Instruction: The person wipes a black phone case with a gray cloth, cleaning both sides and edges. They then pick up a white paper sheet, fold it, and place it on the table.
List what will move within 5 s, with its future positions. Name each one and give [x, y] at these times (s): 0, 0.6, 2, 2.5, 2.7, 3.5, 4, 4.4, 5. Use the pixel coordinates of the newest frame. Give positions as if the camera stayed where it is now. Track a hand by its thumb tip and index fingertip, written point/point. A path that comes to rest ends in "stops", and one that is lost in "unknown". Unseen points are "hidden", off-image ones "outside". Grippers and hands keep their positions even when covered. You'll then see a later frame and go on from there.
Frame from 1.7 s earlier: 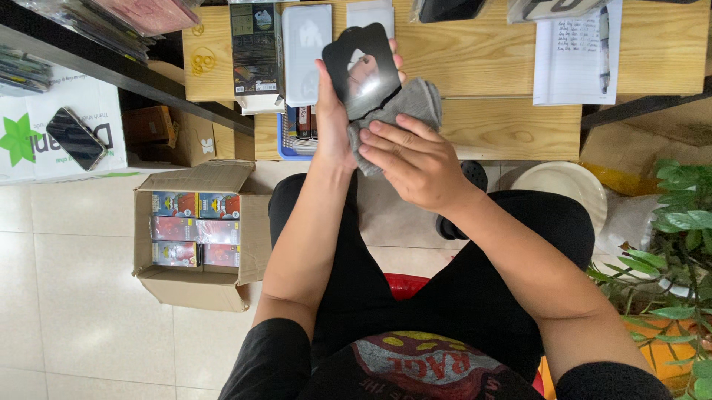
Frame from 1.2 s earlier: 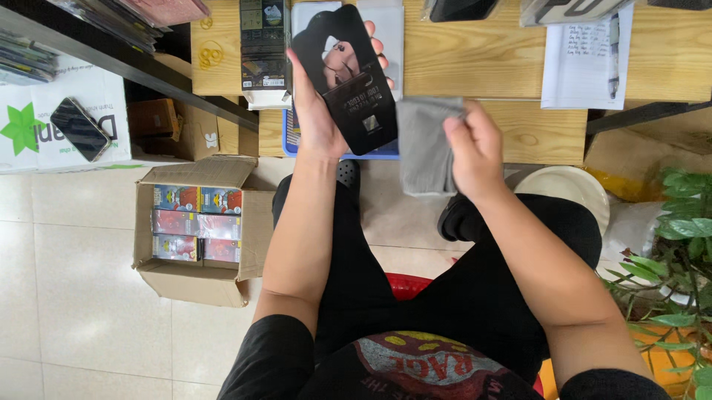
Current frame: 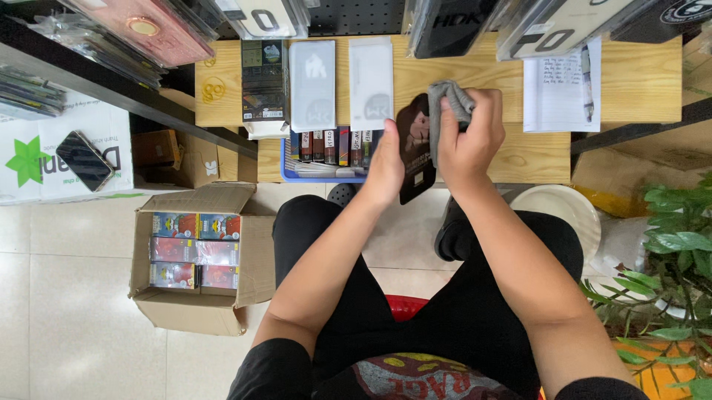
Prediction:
black screen protector with gorilla print: [416, 149] [415, 156] [415, 165] [394, 107] [366, 114] [352, 121] [368, 132] [371, 131] [367, 119]
gray cloth: [449, 106] [426, 119] [437, 110] [415, 125] [395, 152] [437, 150] [426, 166] [425, 179] [415, 191]
left hand: [388, 113]/[417, 108] [395, 120]/[416, 109] [403, 113]/[434, 112] [360, 99]/[407, 102] [319, 89]/[387, 75] [297, 88]/[374, 69] [321, 95]/[396, 91] [324, 92]/[398, 90] [322, 91]/[385, 82]
right hand: [445, 100]/[456, 98] [426, 114]/[437, 110] [420, 126]/[412, 116] [394, 161]/[375, 154] [378, 189]/[362, 185] [453, 130]/[451, 130] [423, 148]/[419, 148] [413, 164]/[400, 158] [391, 173]/[408, 118]

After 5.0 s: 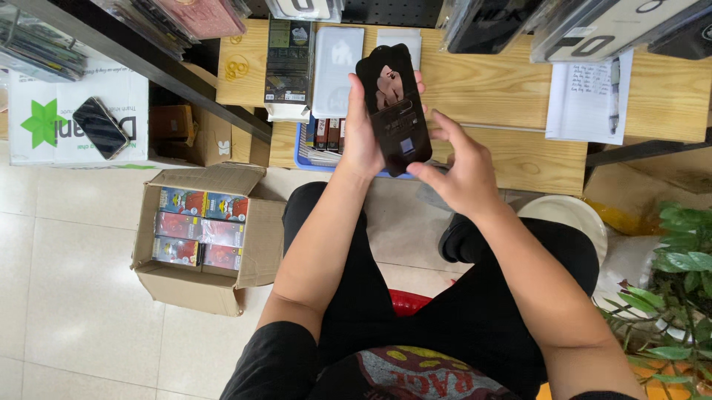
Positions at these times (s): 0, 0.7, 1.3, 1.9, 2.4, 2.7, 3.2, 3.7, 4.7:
black screen protector with gorilla print: [394, 110] [428, 118] [422, 133] [380, 114] [413, 124] [421, 127] [424, 134] [405, 122] [425, 99]
gray cloth: [434, 187] [441, 214] [443, 227] [472, 149] [489, 104] [473, 114] [469, 131] [490, 107] [443, 126]
left hand: [352, 77]/[416, 73] [371, 87]/[416, 78] [374, 139]/[451, 98] [331, 109]/[424, 87] [394, 101]/[446, 92] [399, 108]/[449, 101] [407, 106]/[452, 98] [373, 84]/[434, 96] [399, 95]/[444, 93]
right hand: [411, 167]/[434, 113] [467, 173]/[416, 142] [472, 179]/[433, 145] [508, 100]/[485, 108] [494, 107]/[551, 62] [473, 111]/[523, 70] [487, 100]/[497, 87] [499, 99]/[497, 94] [422, 154]/[407, 140]

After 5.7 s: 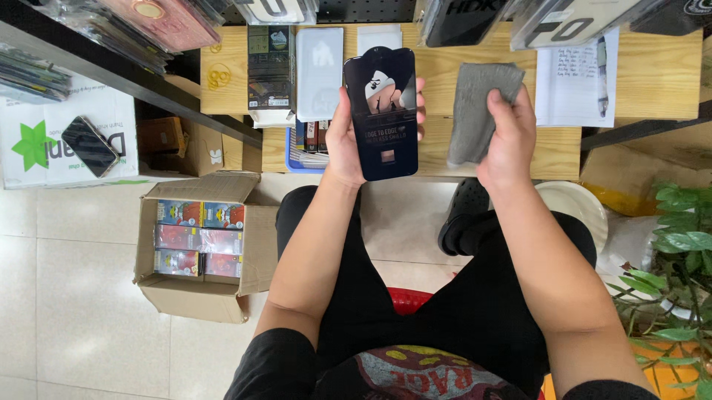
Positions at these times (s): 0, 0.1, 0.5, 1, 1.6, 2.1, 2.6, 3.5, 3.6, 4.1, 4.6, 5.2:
black screen protector with gorilla print: [383, 114] [384, 117] [390, 122] [390, 130] [394, 127] [387, 129] [394, 127] [385, 117] [385, 117] [389, 120] [415, 137] [501, 128]
gray cloth: [482, 111] [483, 113] [489, 103] [487, 97] [479, 89] [478, 77] stops
left hand: [343, 88]/[414, 82] [346, 85]/[415, 82] [352, 87]/[425, 90] [348, 90]/[419, 102] [350, 96]/[434, 94] [344, 96]/[429, 98] [352, 85]/[426, 97] [349, 83]/[420, 84] [350, 82]/[420, 84] [348, 86]/[424, 89] [384, 97]/[444, 109] [377, 114]/[381, 125]
right hand: [492, 92]/[493, 80] [493, 88]/[494, 76] [503, 79]/[499, 79] [494, 83]/[501, 75] [477, 100]/[499, 64] [483, 86]/[496, 49] [454, 104]/[449, 95] [467, 97]/[474, 124] [467, 101]/[475, 126] [459, 101]/[464, 119] [471, 100]/[454, 73] [568, 87]/[500, 51]

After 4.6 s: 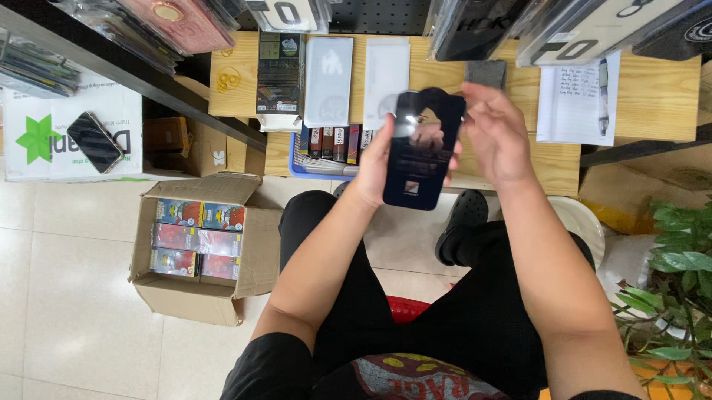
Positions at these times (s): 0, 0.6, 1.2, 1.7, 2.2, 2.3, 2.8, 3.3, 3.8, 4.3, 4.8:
black screen protector with gorilla print: [422, 149] [506, 144] [477, 165] [461, 186] [541, 147] [542, 147] [539, 145] [536, 144] [529, 150] [521, 147] [526, 144]
white paper sleeve: [385, 78] [385, 78] [418, 138] [457, 231] hidden hidden [623, 253] [680, 263] [639, 257] [631, 280] [636, 277]
left hand: [393, 108]/[451, 122] [383, 124]/[386, 135] [400, 133]/[393, 125] [415, 139]/[418, 130] [428, 164]/[416, 176] [432, 173]/[419, 182] [442, 196]/[433, 198] [440, 190]/[432, 191] [445, 203]/[439, 202] [454, 213]/[457, 209] [454, 208]/[455, 206]
right hand: [478, 116]/[462, 89] [573, 108]/[507, 70] [529, 115]/[484, 103] [461, 169]/[440, 121] [627, 107]/[563, 79] [630, 107]/[563, 79] [625, 107]/[550, 71] [620, 108]/[552, 72] [607, 109]/[533, 83] [597, 100]/[526, 78] [600, 92]/[530, 72]

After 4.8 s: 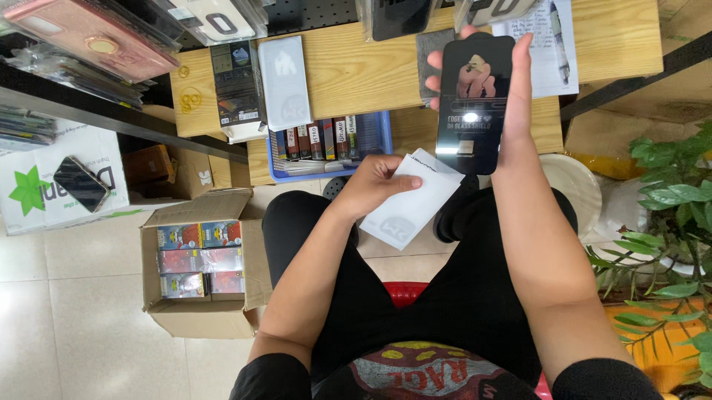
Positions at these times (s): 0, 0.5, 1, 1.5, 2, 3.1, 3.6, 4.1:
black screen protector with gorilla print: [473, 106] [463, 103] [451, 108] [424, 118] [401, 112] hidden hidden hidden
white paper sleeve: [412, 200] [419, 205] [416, 201] [415, 187] [398, 173] [357, 126] [383, 117] [384, 114]
left hand: [420, 183]/[422, 180] [424, 181]/[431, 177] [410, 156]/[418, 172] [393, 144]/[409, 149] [376, 127]/[389, 134] [340, 115]/[328, 104] [373, 124]/[341, 114] [370, 122]/[341, 119]
right hand: [530, 39]/[461, 33] [524, 44]/[466, 32] [509, 55]/[460, 32] [458, 75]/[416, 64] [425, 107]/[411, 90] [383, 157]/[385, 150] [382, 124]/[429, 100] [387, 120]/[429, 101]

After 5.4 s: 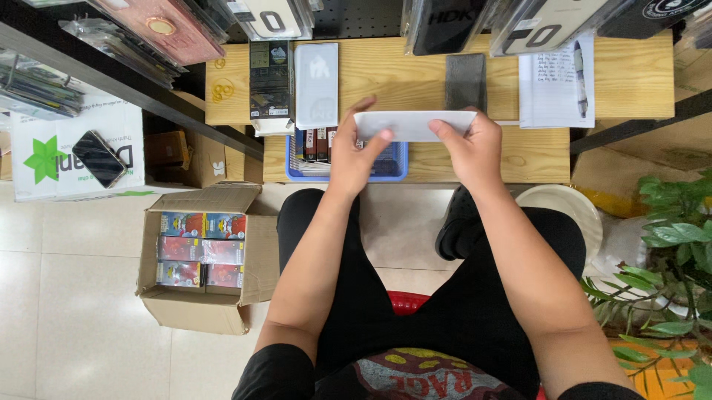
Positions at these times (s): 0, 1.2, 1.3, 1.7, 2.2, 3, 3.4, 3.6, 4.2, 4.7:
white paper sleeve: [414, 126] [411, 126] [411, 124] [409, 126] [413, 133] [416, 141] [415, 143] [410, 135] [404, 128] [378, 131]
left hand: [392, 130]/[376, 102] [380, 126]/[375, 118] [377, 125]/[372, 119] [379, 126]/[374, 117] [373, 130]/[375, 118] [401, 150]/[397, 141] [401, 145]/[394, 143] [387, 136]/[377, 133] [364, 125]/[356, 108] [355, 119]/[342, 102]
right hand: [434, 125]/[445, 123] [438, 128]/[441, 117] [437, 127]/[438, 118] [438, 126]/[438, 118] [442, 140]/[439, 116] [420, 145]/[425, 132] [420, 136]/[450, 135] [430, 129]/[445, 131] [444, 127]/[441, 126] [422, 173]/[406, 123]

